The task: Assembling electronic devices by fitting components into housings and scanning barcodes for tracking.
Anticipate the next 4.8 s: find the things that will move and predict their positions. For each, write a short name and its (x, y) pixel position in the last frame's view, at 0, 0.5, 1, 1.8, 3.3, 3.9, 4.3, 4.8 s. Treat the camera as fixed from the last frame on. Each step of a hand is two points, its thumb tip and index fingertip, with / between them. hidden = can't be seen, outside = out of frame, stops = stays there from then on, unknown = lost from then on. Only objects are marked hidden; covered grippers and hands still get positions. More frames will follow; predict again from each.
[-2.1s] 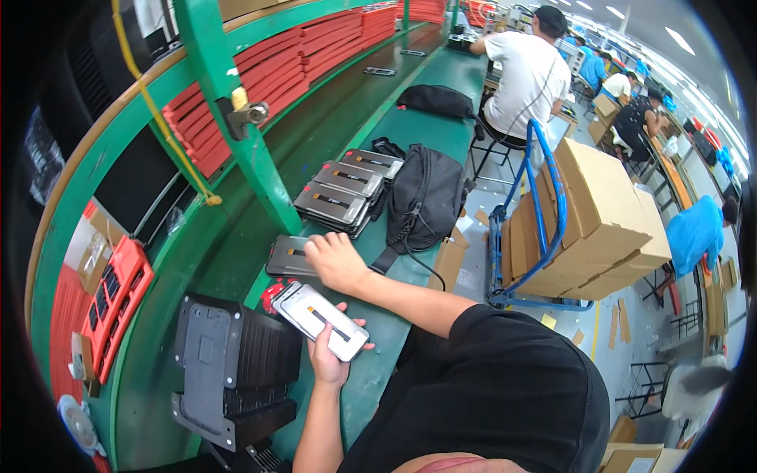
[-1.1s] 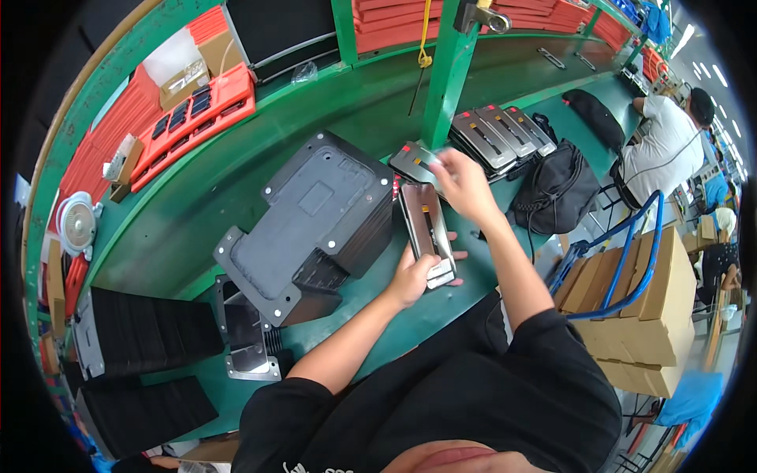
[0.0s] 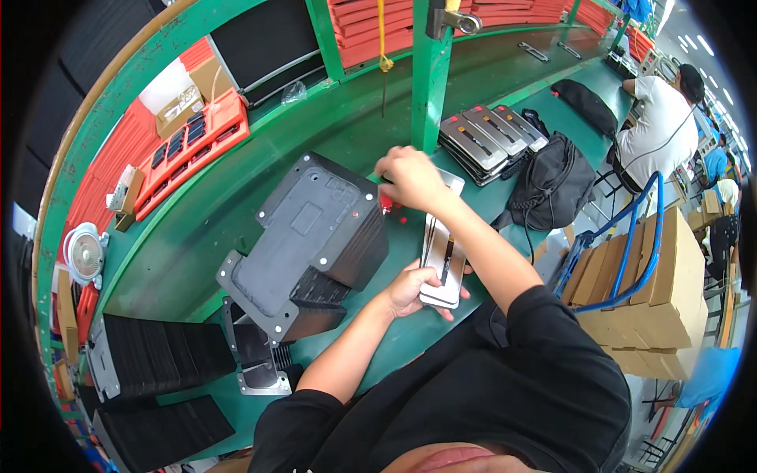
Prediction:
stack of phone screens: (444, 260) (445, 262) (449, 262) (451, 285) (448, 278) (451, 272) (452, 276) (420, 248)
silver-backed phone screen: (440, 183) (425, 180) (423, 179) (447, 189) (447, 189) (447, 189) (473, 197) (446, 214)
small bunch of silver-backed phone screens: (405, 173) (405, 173) (405, 173) (405, 173) (405, 173) (415, 176) (420, 181) (420, 181)
left hand: (436, 282)/(460, 258) (437, 281)/(460, 255) (438, 285)/(462, 260) (442, 301)/(469, 284) (446, 285)/(465, 271) (445, 287)/(464, 268) (448, 287)/(465, 272) (458, 285)/(436, 232)
right hand: (387, 192)/(388, 177) (427, 199)/(422, 181) (419, 205)/(413, 196) (376, 194)/(380, 192) (373, 194)/(377, 180) (427, 199)/(422, 169) (440, 201)/(428, 179) (456, 246)/(451, 203)

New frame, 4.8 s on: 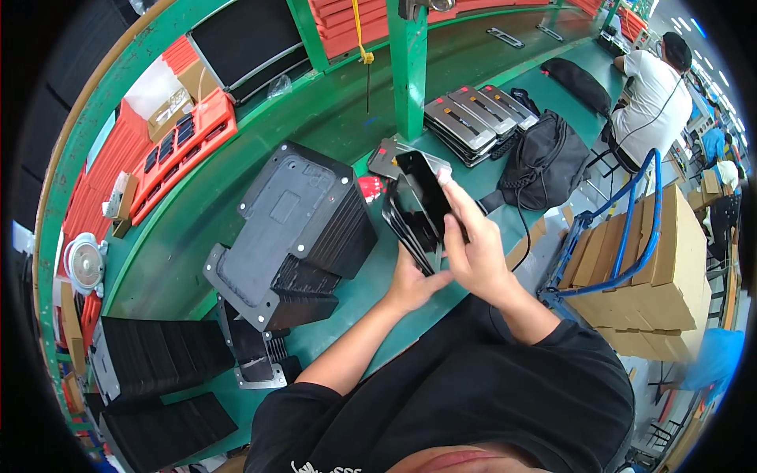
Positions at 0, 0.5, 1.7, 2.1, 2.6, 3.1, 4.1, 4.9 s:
stack of phone screens: (410, 234) (436, 236) (437, 252) stops
silver-backed phone screen: (428, 195) (442, 231) hidden hidden hidden hidden hidden hidden
small bunch of silver-backed phone screens: (400, 162) (400, 162) (400, 162) (402, 165) (402, 166) (412, 174) (422, 174) (430, 178)
right hand: (445, 230)/(436, 185) (439, 295)/(443, 203) (382, 155)/(386, 154) (390, 156)/(394, 155) (388, 174)/(391, 162) (383, 158)/(393, 156) (382, 145)/(395, 145) (378, 145)/(389, 142)

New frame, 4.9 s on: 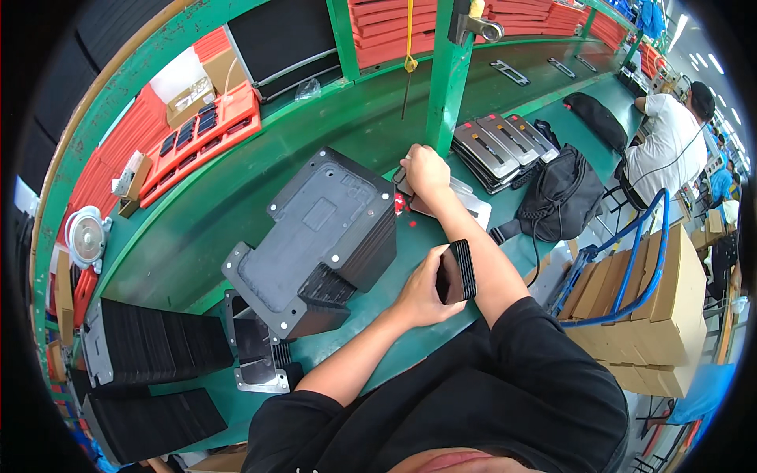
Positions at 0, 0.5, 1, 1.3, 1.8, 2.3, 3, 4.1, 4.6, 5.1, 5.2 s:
small bunch of silver-backed phone screens: (447, 197) (447, 197) (452, 205) (441, 204) (438, 205) (440, 202) (440, 217) stops
right hand: (401, 160)/(413, 158) (394, 186)/(401, 179) (408, 196)/(412, 182) (408, 193)/(410, 181) (412, 184)/(419, 161) (417, 188)/(433, 167) (403, 175)/(410, 173) (409, 163)/(414, 160) (412, 161)/(405, 159) (414, 152)/(406, 151) (414, 155)/(407, 154)

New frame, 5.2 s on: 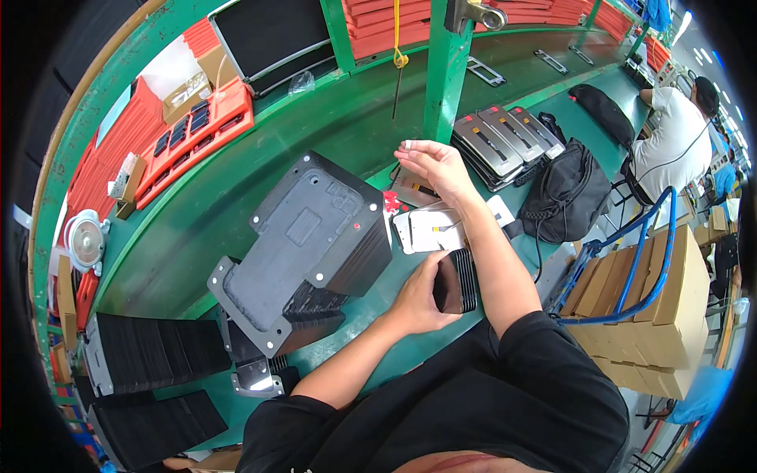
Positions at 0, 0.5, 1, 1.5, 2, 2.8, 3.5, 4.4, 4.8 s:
right hand: (410, 152)/(403, 151) (382, 189)/(384, 184) (384, 189)/(386, 184) (384, 202)/(384, 196) (389, 210)/(389, 204) (381, 205)/(382, 198) (378, 202)/(382, 182) (402, 163)/(406, 161) (404, 164)/(411, 160)

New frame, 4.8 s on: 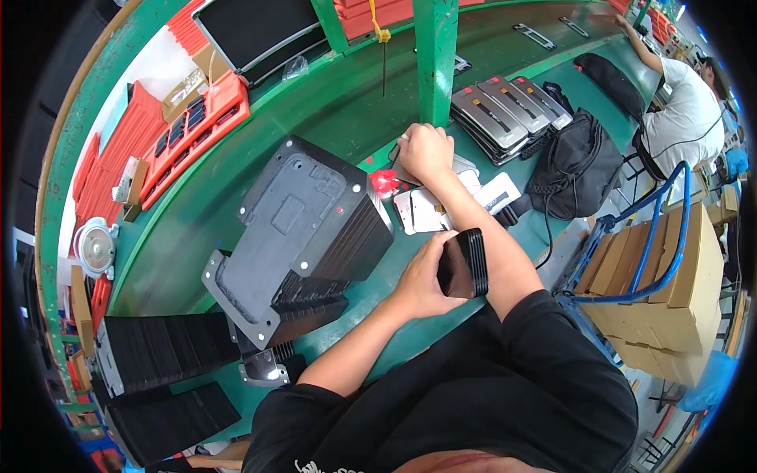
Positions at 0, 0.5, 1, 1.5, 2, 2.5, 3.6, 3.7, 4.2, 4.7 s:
stack of phone screens: (462, 264) (470, 265) (481, 269) (490, 269) (426, 240) (442, 254) (461, 255) (455, 272) (448, 262) (460, 272)
small bunch of silver-backed phone screens: (440, 193) (440, 193) (440, 192) (438, 199) (486, 150) (465, 251) (476, 260) hidden hidden hidden
left hand: (464, 294)/(455, 233) (466, 296)/(458, 234) (467, 296)/(464, 241) (468, 292)/(467, 245) (466, 266)/(430, 222) (474, 296)/(434, 216) (464, 290)/(438, 207) (461, 294)/(441, 214) (463, 300)/(448, 218) (465, 297)/(453, 230)
right hand: (404, 141)/(412, 137) (383, 181)/(382, 165) (430, 183)/(440, 141) (466, 223)/(453, 173) (491, 164)/(488, 143) (475, 249)/(449, 220) (435, 293)/(471, 216) (435, 302)/(457, 234) (437, 296)/(434, 244) (450, 306)/(448, 253)

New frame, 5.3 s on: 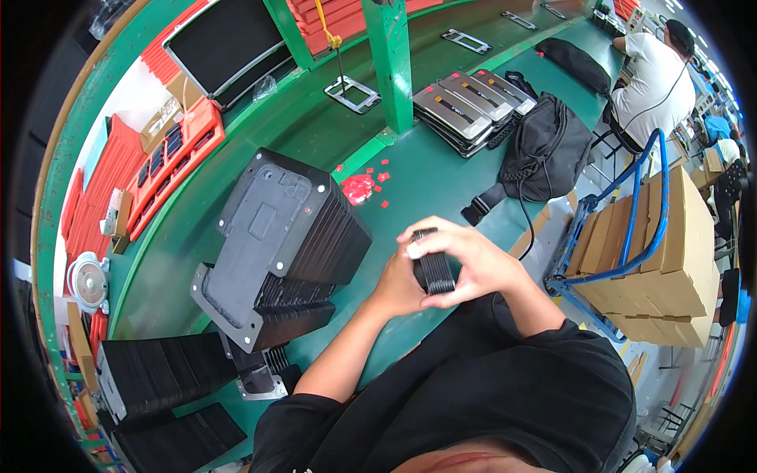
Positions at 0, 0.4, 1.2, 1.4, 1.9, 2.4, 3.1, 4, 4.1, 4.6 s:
stack of phone screens: (433, 263) (436, 259) (430, 269) (421, 264) (418, 258) (418, 259) (417, 259) (433, 164) (432, 158) (416, 172)
black bag strap with buckle: (480, 207) (480, 207) (480, 207) (480, 207) (471, 210) (475, 212) (520, 218) hidden hidden hidden
left hand: (445, 290)/(429, 228) (446, 289)/(431, 226) (446, 294)/(431, 235) (449, 290)/(431, 235) (453, 289)/(433, 235) (452, 290)/(433, 235) (453, 288)/(430, 232) (439, 245)/(405, 200) (439, 246)/(407, 201) (446, 249)/(437, 222)
right hand: (425, 299)/(409, 244) (428, 303)/(411, 253) (429, 303)/(404, 247) (432, 293)/(408, 236) (481, 216)/(466, 200) (483, 214)/(475, 206) (533, 222)/(538, 209) (414, 174)/(419, 128) (415, 165)/(422, 122) (326, 138)/(322, 128)

